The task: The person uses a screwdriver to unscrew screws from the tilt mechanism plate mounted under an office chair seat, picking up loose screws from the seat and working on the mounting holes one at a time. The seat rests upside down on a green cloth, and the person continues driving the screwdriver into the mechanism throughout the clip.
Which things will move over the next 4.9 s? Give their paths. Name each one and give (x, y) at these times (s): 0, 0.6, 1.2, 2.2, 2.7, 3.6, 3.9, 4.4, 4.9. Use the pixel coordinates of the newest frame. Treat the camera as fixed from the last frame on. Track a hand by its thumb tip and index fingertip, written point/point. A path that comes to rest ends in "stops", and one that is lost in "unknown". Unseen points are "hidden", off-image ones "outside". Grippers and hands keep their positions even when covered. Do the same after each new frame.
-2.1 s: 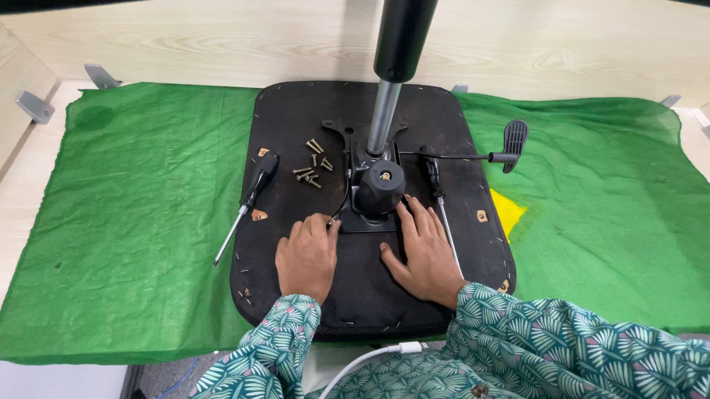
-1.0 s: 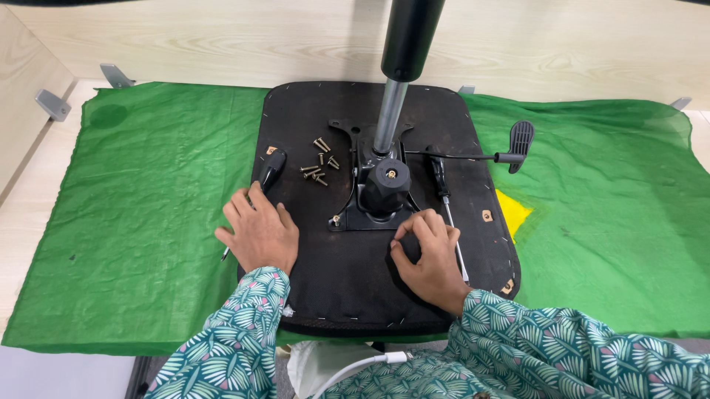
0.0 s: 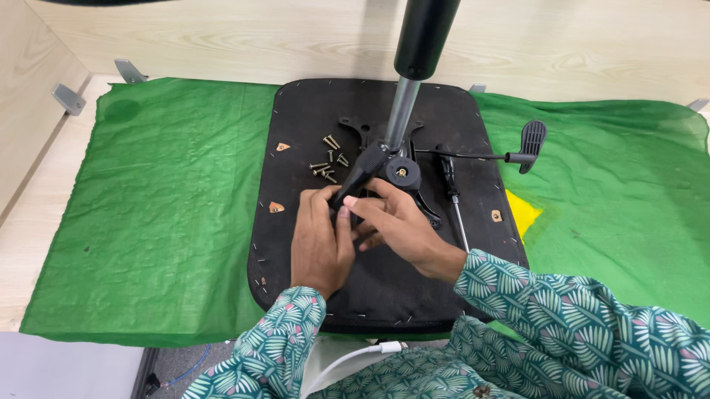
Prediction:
shorter black-handled screwdriver: (341, 197) (382, 162) (363, 169) (383, 162) (375, 155) (377, 160) (437, 154) (382, 247) (377, 184)
left hand: (343, 209)/(335, 191) (342, 225)/(334, 199) (350, 221)/(344, 214) (350, 221)/(344, 214) (354, 221)/(343, 215) (348, 221)/(345, 213) (352, 223)/(341, 210) (347, 221)/(340, 221) (350, 222)/(337, 207)
right hand: (355, 202)/(349, 196) (397, 157)/(393, 148) (370, 171)/(371, 157) (352, 183)/(354, 171) (348, 183)/(356, 168) (360, 173)/(356, 159) (423, 160)/(423, 161) (356, 246)/(371, 248) (377, 183)/(371, 189)

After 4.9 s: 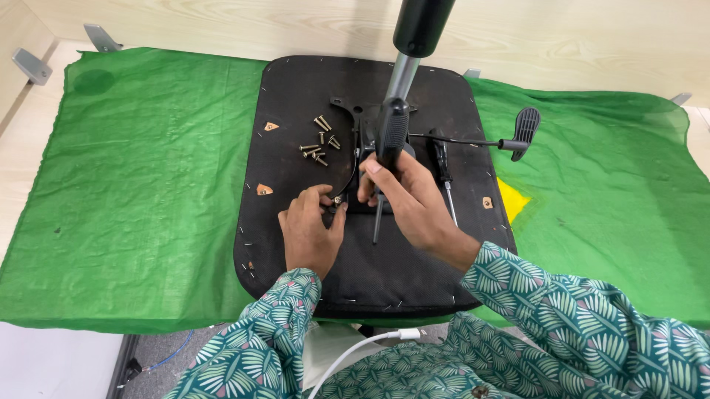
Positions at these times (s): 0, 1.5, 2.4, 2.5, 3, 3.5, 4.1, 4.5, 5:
shorter black-handled screwdriver: (386, 163) (367, 147) (361, 159) (358, 153) (376, 207) (378, 230) (366, 218) (325, 203) (293, 187)
left hand: (343, 209)/(330, 193) (343, 207)/(336, 205) (344, 205)/(339, 202) (343, 205)/(338, 202) (346, 208)/(336, 207) (334, 219)/(337, 200) (299, 191)/(307, 180) (324, 175)/(317, 180) (301, 186)/(278, 182)
right hand: (375, 168)/(367, 174) (359, 157)/(360, 129) (329, 169)/(357, 159) (330, 165)/(351, 153) (360, 213)/(358, 207) (371, 241)/(374, 233) (351, 229)/(359, 208) (342, 228)/(330, 185) (379, 214)/(376, 225)

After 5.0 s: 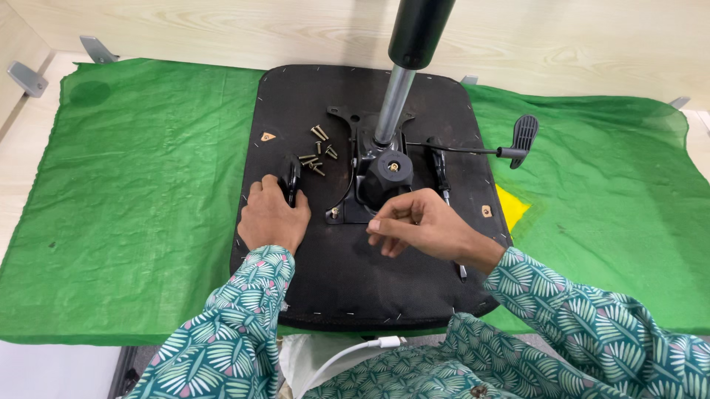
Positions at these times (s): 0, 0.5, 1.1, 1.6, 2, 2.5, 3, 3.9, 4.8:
longer black-handled flathead screwdriver: (445, 191) (446, 195) (455, 204) (459, 199) (432, 156) (373, 156) (364, 153) (358, 164) (348, 175)
left hand: (299, 196)/(276, 192) (305, 197)/(276, 178) (338, 217)/(330, 199) (341, 219)/(335, 213) (340, 220)/(335, 213) (341, 214)/(332, 212) stops
right hand: (376, 225)/(374, 236) (442, 186)/(457, 175) (443, 191)/(461, 190) (453, 192)/(451, 203) (436, 145)/(434, 131) (375, 150)/(375, 133) (355, 153)/(371, 129) (339, 173)/(349, 143) (329, 187)/(337, 162)

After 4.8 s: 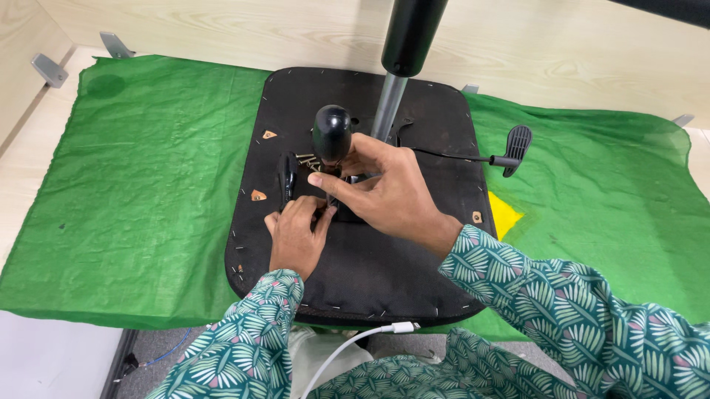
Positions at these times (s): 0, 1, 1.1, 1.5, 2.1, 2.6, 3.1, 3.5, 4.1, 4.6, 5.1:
longer black-handled flathead screwdriver: (331, 172) (336, 157) (334, 156) (342, 162) (334, 158) (340, 149) (339, 145) (359, 116) (355, 223) (360, 229) (360, 231)
right hand: (317, 184)/(327, 161) (330, 161)/(325, 139) (325, 163)/(329, 143) (321, 165)/(334, 155) (321, 161)/(330, 144) (326, 149)/(329, 122) (323, 149)/(328, 131) (356, 107)/(349, 102) (336, 228)/(346, 219) (341, 235)/(344, 221) (340, 239)/(351, 230)

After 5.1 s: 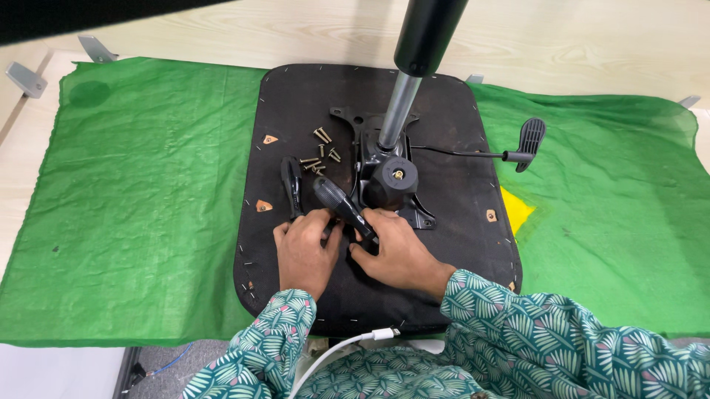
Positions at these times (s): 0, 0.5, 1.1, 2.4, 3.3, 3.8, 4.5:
longer black-handled flathead screwdriver: (374, 241) (374, 241) (370, 219) (372, 158) (356, 166) (350, 166) (412, 145)
left hand: (338, 227)/(332, 221) (339, 229)/(333, 226) (343, 224)/(338, 216) (344, 218)/(336, 216) (345, 219)/(338, 219) (346, 219)/(337, 218) (354, 226)/(339, 211)
right hand: (354, 250)/(364, 240) (353, 252)/(368, 245) (359, 216)/(352, 217) (366, 154)/(380, 133) (339, 174)/(351, 145) (344, 175)/(338, 145) (397, 140)/(389, 129)

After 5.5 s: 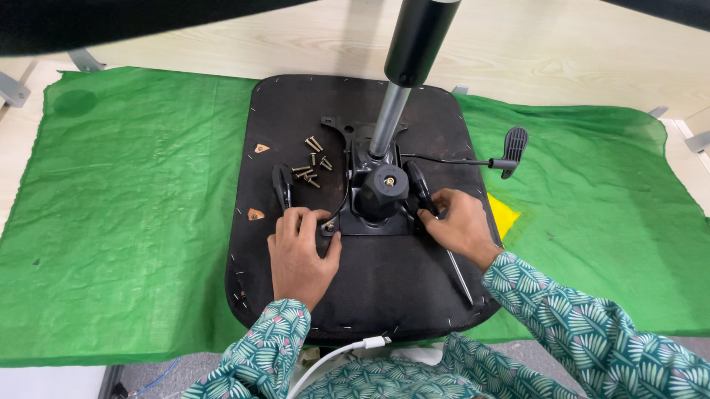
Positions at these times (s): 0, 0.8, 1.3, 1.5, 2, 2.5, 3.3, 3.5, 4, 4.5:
shorter black-handled screwdriver: (285, 204) (294, 214) (303, 210) (314, 201) (347, 177) (355, 176) (353, 180) (348, 181) (343, 186) (341, 189)
left hand: (337, 235)/(325, 219) (305, 216)/(277, 206) (309, 210)/(293, 193) (318, 205)/(306, 185) (353, 202)/(332, 175) (339, 224)/(334, 217) (331, 228)/(329, 224) stops
right hand: (423, 213)/(435, 205) (422, 164)/(424, 178) (357, 174)/(356, 165) (333, 182)/(348, 153) (345, 159)/(358, 143) (354, 156)/(366, 141) (353, 164)/(366, 152) (346, 167)/(356, 151) (341, 174)/(355, 158) (340, 177)/(355, 159)

